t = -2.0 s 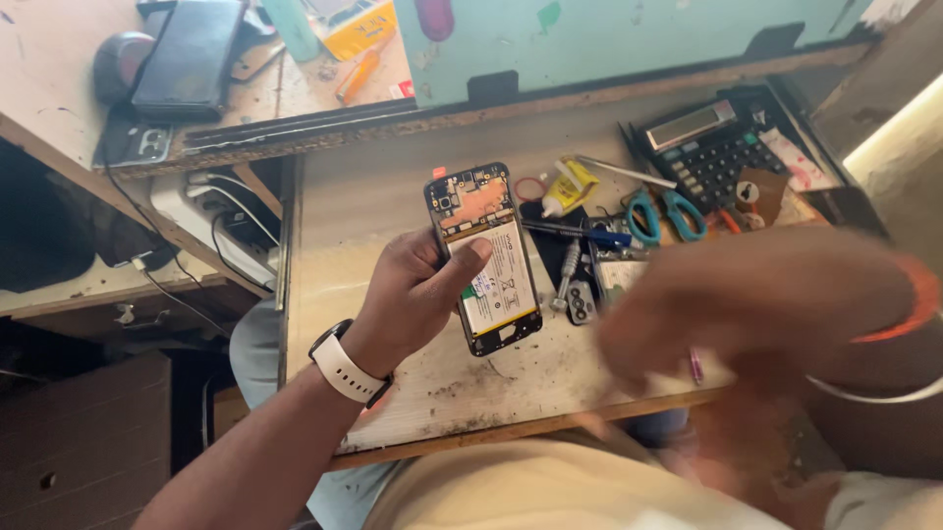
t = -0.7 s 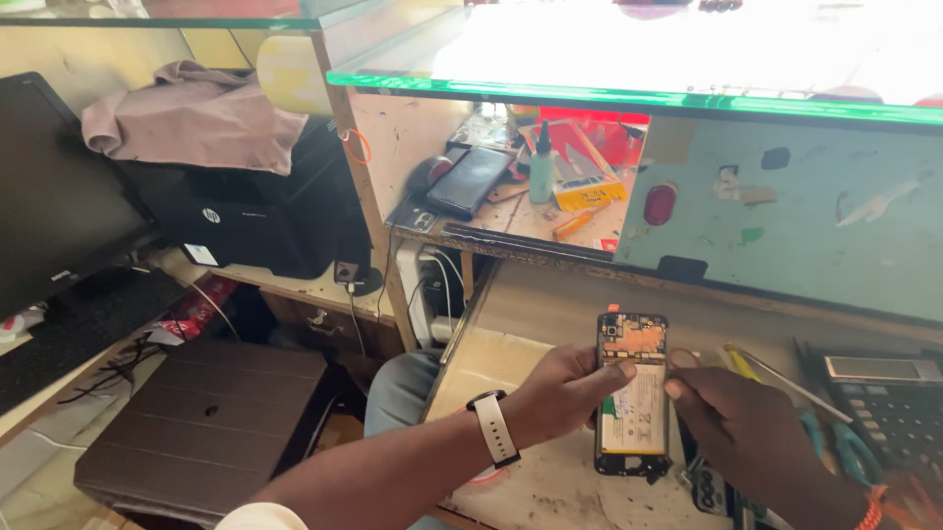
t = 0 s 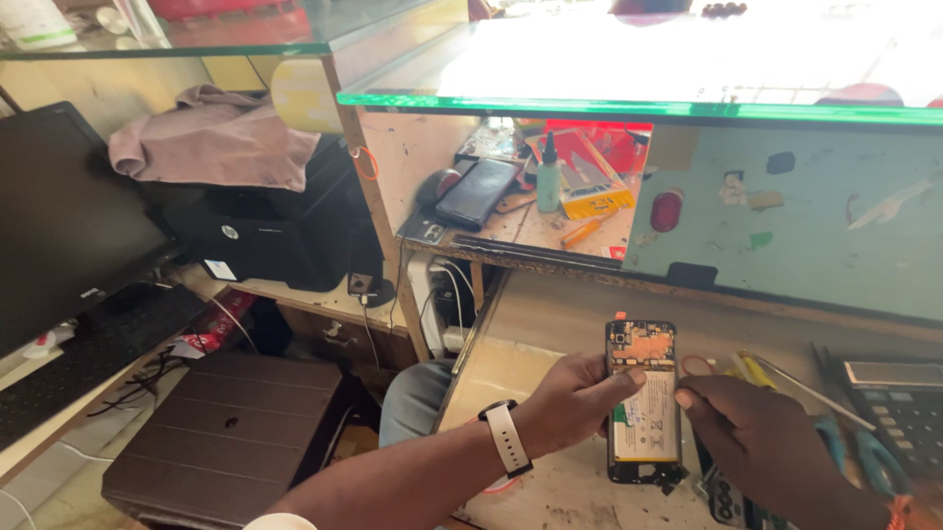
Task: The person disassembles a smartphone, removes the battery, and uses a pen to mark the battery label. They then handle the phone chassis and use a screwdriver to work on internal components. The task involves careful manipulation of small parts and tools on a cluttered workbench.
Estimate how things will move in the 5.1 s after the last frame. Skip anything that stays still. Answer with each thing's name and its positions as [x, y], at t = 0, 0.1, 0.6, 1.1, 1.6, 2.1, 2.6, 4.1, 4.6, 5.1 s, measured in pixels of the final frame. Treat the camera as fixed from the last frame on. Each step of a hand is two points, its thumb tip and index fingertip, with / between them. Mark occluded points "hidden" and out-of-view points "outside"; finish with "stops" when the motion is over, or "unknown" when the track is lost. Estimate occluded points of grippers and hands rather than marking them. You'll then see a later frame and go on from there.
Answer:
opened smartphone with copper-covered board: [642, 402] [640, 401] [639, 400] [639, 403] [641, 412] [669, 422] hidden hidden hidden hidden
left hand: [636, 376]/[640, 398] [635, 373]/[641, 398] [633, 373]/[640, 394] [630, 373]/[640, 391] [635, 386]/[649, 403] [607, 347]/[645, 412] [591, 327]/[640, 395] [658, 422]/[645, 407] stops
right hand: [680, 400]/[688, 390] [685, 396]/[687, 374] [732, 464]/[726, 489] [693, 465]/[682, 475] [679, 400]/[675, 373] [680, 436]/[663, 415] [864, 344]/[749, 385] [770, 492]/[812, 451] [724, 506]/[764, 396] [723, 502]/[761, 375]

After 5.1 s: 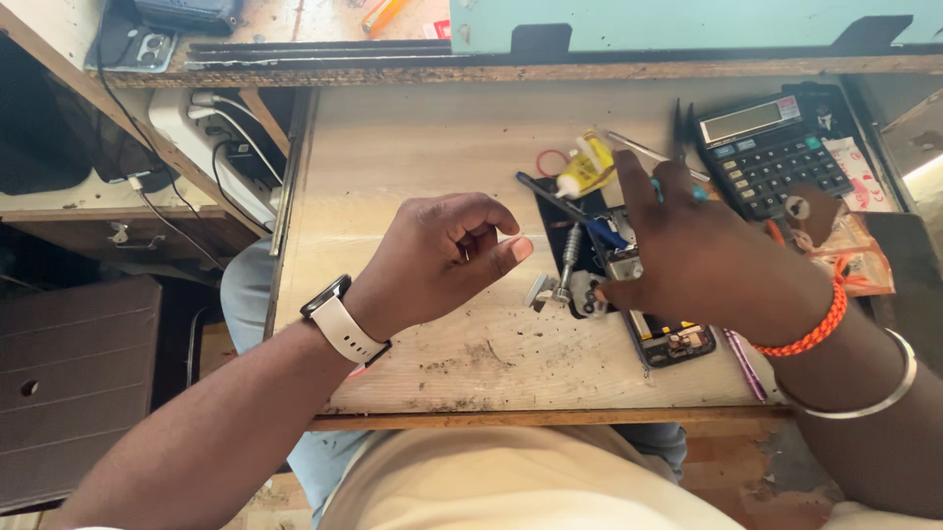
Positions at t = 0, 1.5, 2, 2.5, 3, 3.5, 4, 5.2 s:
phone chassis with vivo battery: [659, 302] [699, 220] [527, 258] [496, 242] [446, 245] [436, 249] [443, 243] [473, 288]
left hand: [528, 246]/[508, 240] [528, 252]/[506, 245] [517, 249]/[531, 214] [482, 231]/[501, 182] [451, 186]/[496, 203] [406, 143]/[504, 167] [405, 147]/[490, 169] [469, 204]/[546, 227]
right hand: [603, 301]/[629, 151] [675, 207]/[665, 128] [519, 237]/[549, 159] [548, 249]/[532, 230] [534, 279]/[488, 231] [552, 241]/[547, 197] [541, 254]/[533, 212] [562, 225]/[551, 200]

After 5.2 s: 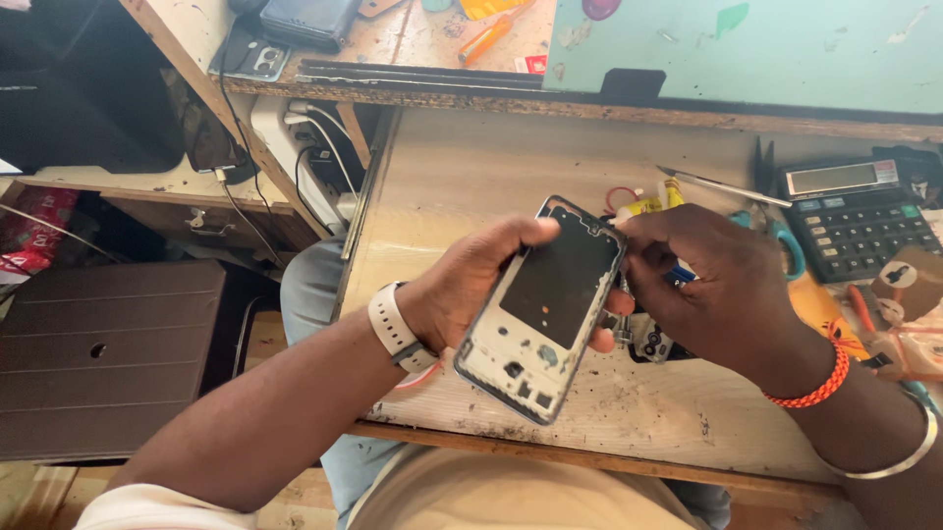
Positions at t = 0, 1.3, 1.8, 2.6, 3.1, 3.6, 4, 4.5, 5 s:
phone chassis with vivo battery: [541, 308] [488, 317] [458, 316] [461, 322] [463, 324] [464, 324] stops
silver craft knife: [728, 187] [616, 245] [602, 277] [588, 287] [576, 298] [572, 295] [580, 289] [586, 289] [596, 279]
left hand: [547, 226]/[616, 259] [517, 265]/[516, 232] [465, 250]/[450, 248] [458, 266]/[444, 254] [479, 255]/[456, 220] [478, 255]/[459, 227] [473, 245]/[460, 227] [478, 254]/[461, 234] [481, 250]/[462, 233]
right hand: [630, 259]/[623, 232] [622, 252]/[623, 230] [595, 286]/[603, 276] [585, 301]/[586, 284] [576, 313]/[573, 297] [575, 307]/[569, 295] [582, 303]/[576, 283] [583, 296]/[578, 284] [590, 288]/[587, 278]

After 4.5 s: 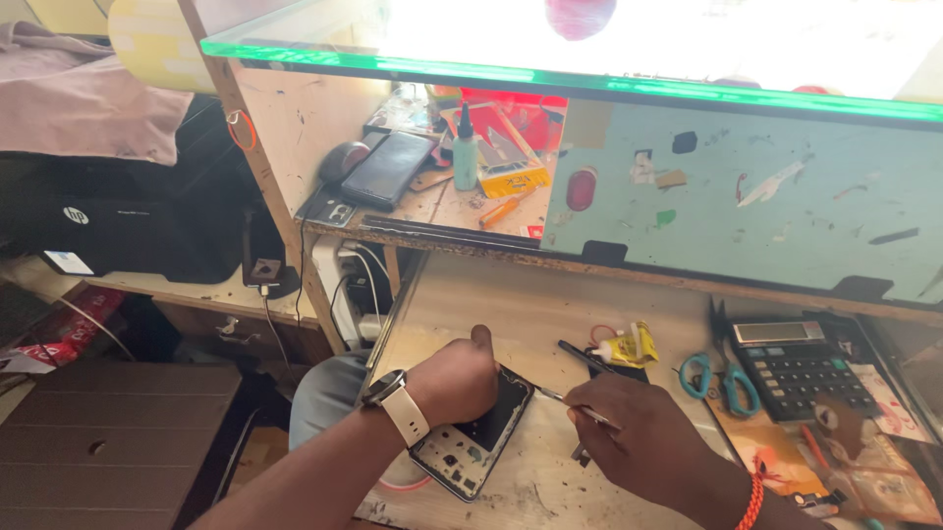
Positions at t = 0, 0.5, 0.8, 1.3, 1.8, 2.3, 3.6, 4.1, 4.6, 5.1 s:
silver craft knife: [578, 408] [585, 400] [585, 378] [592, 400] [582, 413] [578, 411] [567, 427] [565, 425] [564, 424] [574, 423]
left hand: [487, 373]/[473, 354] [489, 369]/[474, 353] [501, 374]/[475, 352] [504, 375]/[479, 351] stops
right hand: [576, 416]/[572, 405] [581, 409]/[580, 400] [587, 398]/[578, 368] [578, 406]/[575, 396] [572, 423]/[578, 410] [567, 421]/[574, 407] [558, 436]/[567, 430] [562, 440]/[573, 433] [559, 437]/[574, 433] [567, 435]/[580, 431]

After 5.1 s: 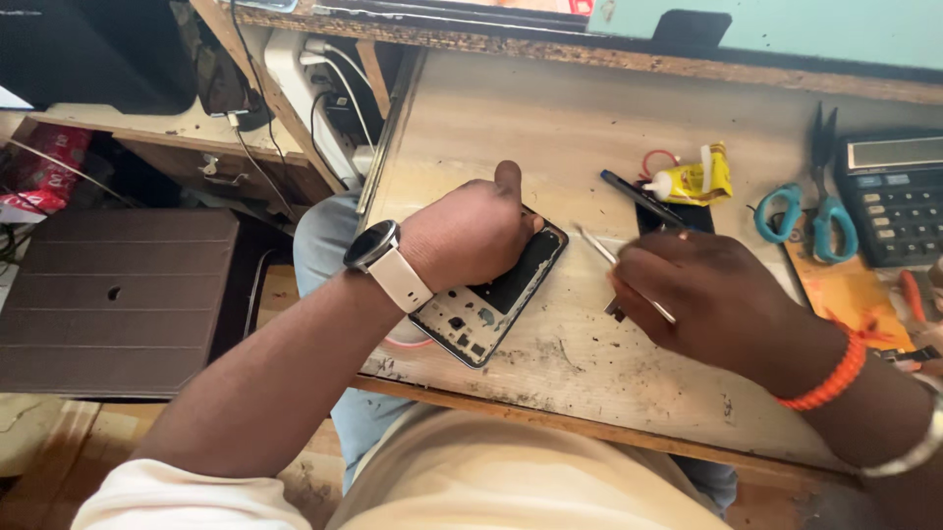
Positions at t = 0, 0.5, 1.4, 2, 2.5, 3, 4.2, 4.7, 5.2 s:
phone chassis with vivo battery: [489, 289] [506, 300] [530, 276] [528, 276] [531, 279] [508, 278] [498, 268] stops
silver craft knife: [625, 274] [638, 211] [646, 244] outside hidden hidden hidden hidden hidden
red-cased smartphone on a black stand: [221, 77] [221, 77] [221, 77] [221, 77] [221, 77] [221, 77] [183, 58] [113, 186] outside
left hand: [532, 226]/[499, 194] [555, 227]/[526, 192] [569, 233]/[542, 166] [562, 251]/[533, 171] [575, 254]/[549, 173] [551, 251]/[520, 192] [237, 98]/[153, 77] [122, 184]/[129, 192] [226, 101]/[238, 4]
right hand: [615, 289]/[633, 284] [601, 252]/[614, 221] [625, 283]/[627, 254] outside unknown

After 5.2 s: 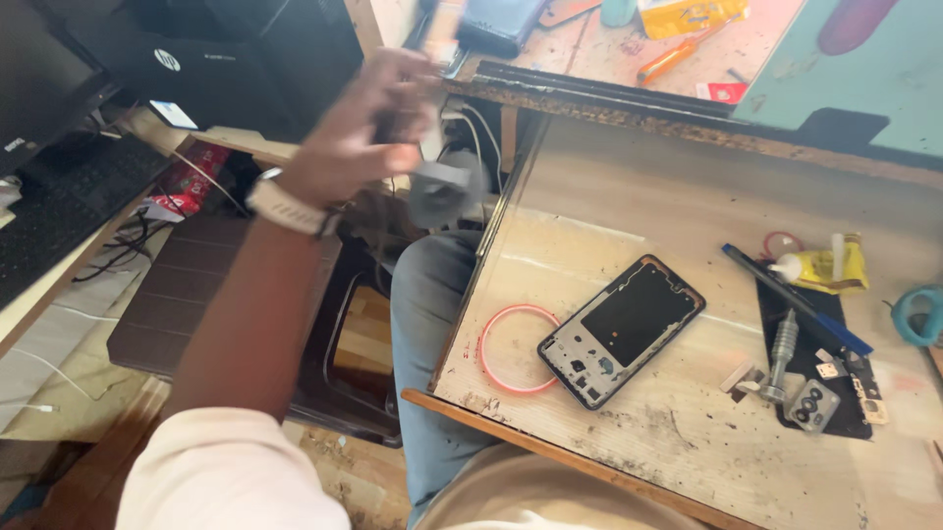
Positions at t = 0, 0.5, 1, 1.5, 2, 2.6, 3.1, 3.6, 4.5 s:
phone chassis with vivo battery: [620, 331] [620, 331] [620, 331] [620, 331] [620, 331] [620, 331] [620, 331] [588, 370] [628, 380]
silver craft knife: hidden [911, 220] [613, 229] [763, 211] [764, 206] [807, 187] [852, 289] [746, 355] [688, 338]
red-cased smartphone on a black stand: [427, 66] [639, 149] [595, 139] [584, 150] [587, 141] [584, 158] stops
left hand: [418, 155]/[436, 77] [612, 222]/[572, 128] [583, 217]/[541, 126] [569, 218]/[530, 108] [561, 210]/[570, 158] [533, 216]/[539, 102] [608, 324]/[564, 279] [598, 340]/[566, 282] [578, 462]/[614, 385]
right hand: [818, 421]/[862, 329] [782, 348]/[857, 232] [587, 337]/[595, 229] [692, 308]/[731, 222] [695, 302]/[735, 221] [721, 285]/[766, 206] [804, 298]/[808, 254] [717, 357]/[706, 316] [672, 353]/[655, 306]

